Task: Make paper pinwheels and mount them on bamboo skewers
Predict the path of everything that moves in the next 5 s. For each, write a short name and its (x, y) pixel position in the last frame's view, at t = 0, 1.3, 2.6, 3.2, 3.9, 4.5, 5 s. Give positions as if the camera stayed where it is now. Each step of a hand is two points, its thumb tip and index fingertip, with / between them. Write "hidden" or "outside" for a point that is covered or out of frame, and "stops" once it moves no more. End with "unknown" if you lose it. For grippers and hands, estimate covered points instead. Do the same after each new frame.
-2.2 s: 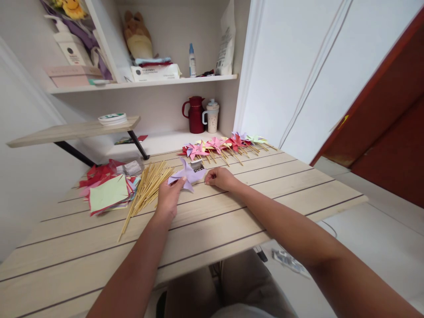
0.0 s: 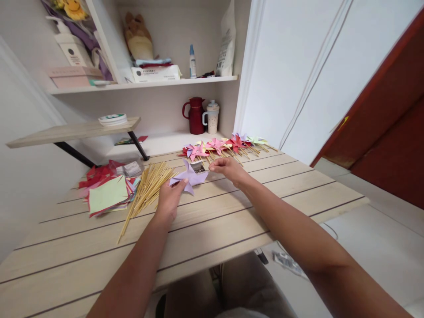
right hand: (208, 170)/(209, 171) (200, 173)/(200, 174) (197, 178)/(198, 181) (197, 177)/(198, 180) (198, 176)/(198, 178) (196, 178)/(201, 163) (196, 177)/(197, 177)

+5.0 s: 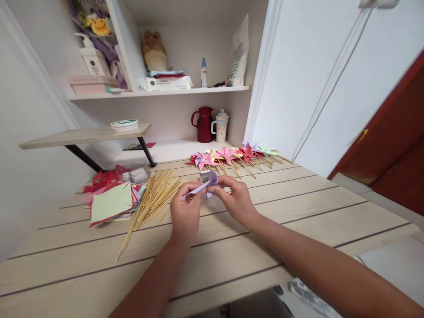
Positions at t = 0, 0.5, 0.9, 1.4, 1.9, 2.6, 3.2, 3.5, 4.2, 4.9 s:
purple paper pinwheel: (205, 185) (205, 186) (208, 183) (208, 185) (209, 183) (211, 183) (210, 182) (212, 184) (212, 190) (215, 195)
left hand: (206, 188)/(204, 189) (204, 189)/(205, 190) (203, 187)/(203, 191) (205, 188)/(204, 190) (204, 189)/(205, 190) (205, 189)/(204, 192) (203, 189)/(203, 190) (202, 191)/(206, 190) (203, 192)/(211, 187) (203, 193)/(214, 192)
right hand: (208, 187)/(208, 188) (208, 188)/(209, 191) (209, 187)/(212, 192) (209, 187)/(212, 189) (209, 187)/(214, 191) (208, 188)/(216, 191) (208, 188)/(210, 191) (209, 187)/(213, 189) (213, 186)/(214, 189) (217, 188)/(218, 188)

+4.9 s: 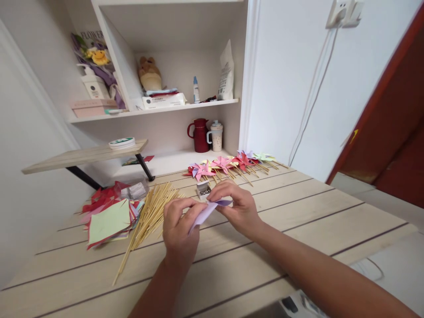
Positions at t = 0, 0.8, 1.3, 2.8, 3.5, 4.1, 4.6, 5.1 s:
purple paper pinwheel: (209, 209) (210, 209) (208, 209) (217, 190) (215, 190) stops
left hand: (197, 208)/(207, 206) (198, 208)/(207, 206) (201, 207)/(207, 204) (181, 204)/(185, 189) (159, 211)/(157, 211) (168, 211)/(166, 212) (161, 211)/(164, 212) (157, 203)/(162, 203)
right hand: (210, 202)/(211, 202) (211, 201)/(211, 205) (212, 201)/(210, 203) (224, 184)/(221, 186) (221, 187)/(218, 188) (219, 188)/(218, 189) stops

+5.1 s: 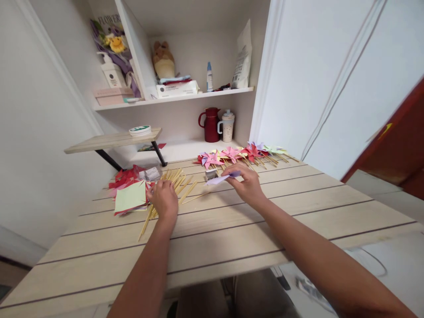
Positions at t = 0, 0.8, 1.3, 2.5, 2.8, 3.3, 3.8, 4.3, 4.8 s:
purple paper pinwheel: (221, 178) (220, 181) (220, 182) (223, 188) (226, 186) stops
bamboo skewer: hidden (193, 174) (188, 176) (201, 181) (210, 186) (213, 186) (213, 187) stops
left hand: (170, 184)/(174, 185) (195, 176)/(199, 177) (189, 176)/(194, 172) (205, 184)/(207, 186) (213, 188)/(215, 193) (215, 194)/(217, 198) (211, 194)/(215, 190) (211, 197)/(216, 204) (213, 196)/(219, 200)
right hand: (224, 176)/(223, 177) (223, 177)/(222, 179) (222, 178)/(222, 179) (226, 181)/(224, 183) (230, 179)/(228, 182) stops

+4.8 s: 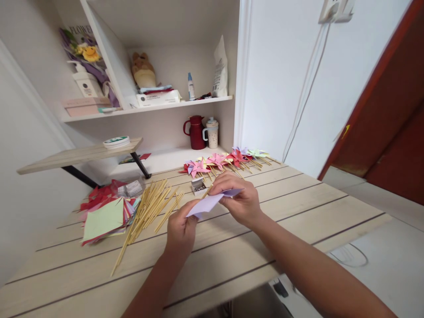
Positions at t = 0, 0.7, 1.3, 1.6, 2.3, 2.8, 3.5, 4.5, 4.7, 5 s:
bamboo skewer: (201, 199) (200, 202) (200, 200) (201, 199) (200, 200) (200, 200) (197, 203) stops
left hand: (197, 210)/(204, 214) (195, 210)/(203, 203) (196, 208)/(203, 203) (195, 208)/(203, 203) (195, 208)/(203, 203) (195, 208)/(204, 202) (190, 208)/(198, 202) stops

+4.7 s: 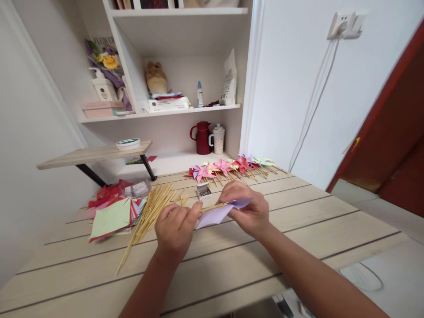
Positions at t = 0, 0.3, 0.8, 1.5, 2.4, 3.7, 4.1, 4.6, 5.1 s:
purple paper pinwheel: (220, 213) (220, 212) (218, 207) (209, 189) (171, 184) (178, 182) (174, 186) (174, 186) (175, 182)
bamboo skewer: (203, 209) (204, 209) (203, 206) (202, 220) (182, 214) (190, 213) stops
small metal thumbtack: hidden hidden hidden (209, 189) (171, 184) (178, 182) (174, 186) (174, 186) (175, 182)
left hand: (197, 214)/(205, 204) (196, 213)/(204, 204) (200, 211)/(203, 208) (205, 205)/(209, 212) (181, 195)/(182, 196) (194, 198)/(195, 199) (187, 195)/(192, 194) (177, 194)/(190, 191) (181, 194)/(188, 190)
right hand: (222, 209)/(222, 202) (220, 208)/(221, 204) (223, 201)/(219, 203) (235, 174)/(231, 162) (193, 219)/(193, 212) (188, 222)/(189, 224) (189, 226)/(194, 229) stops

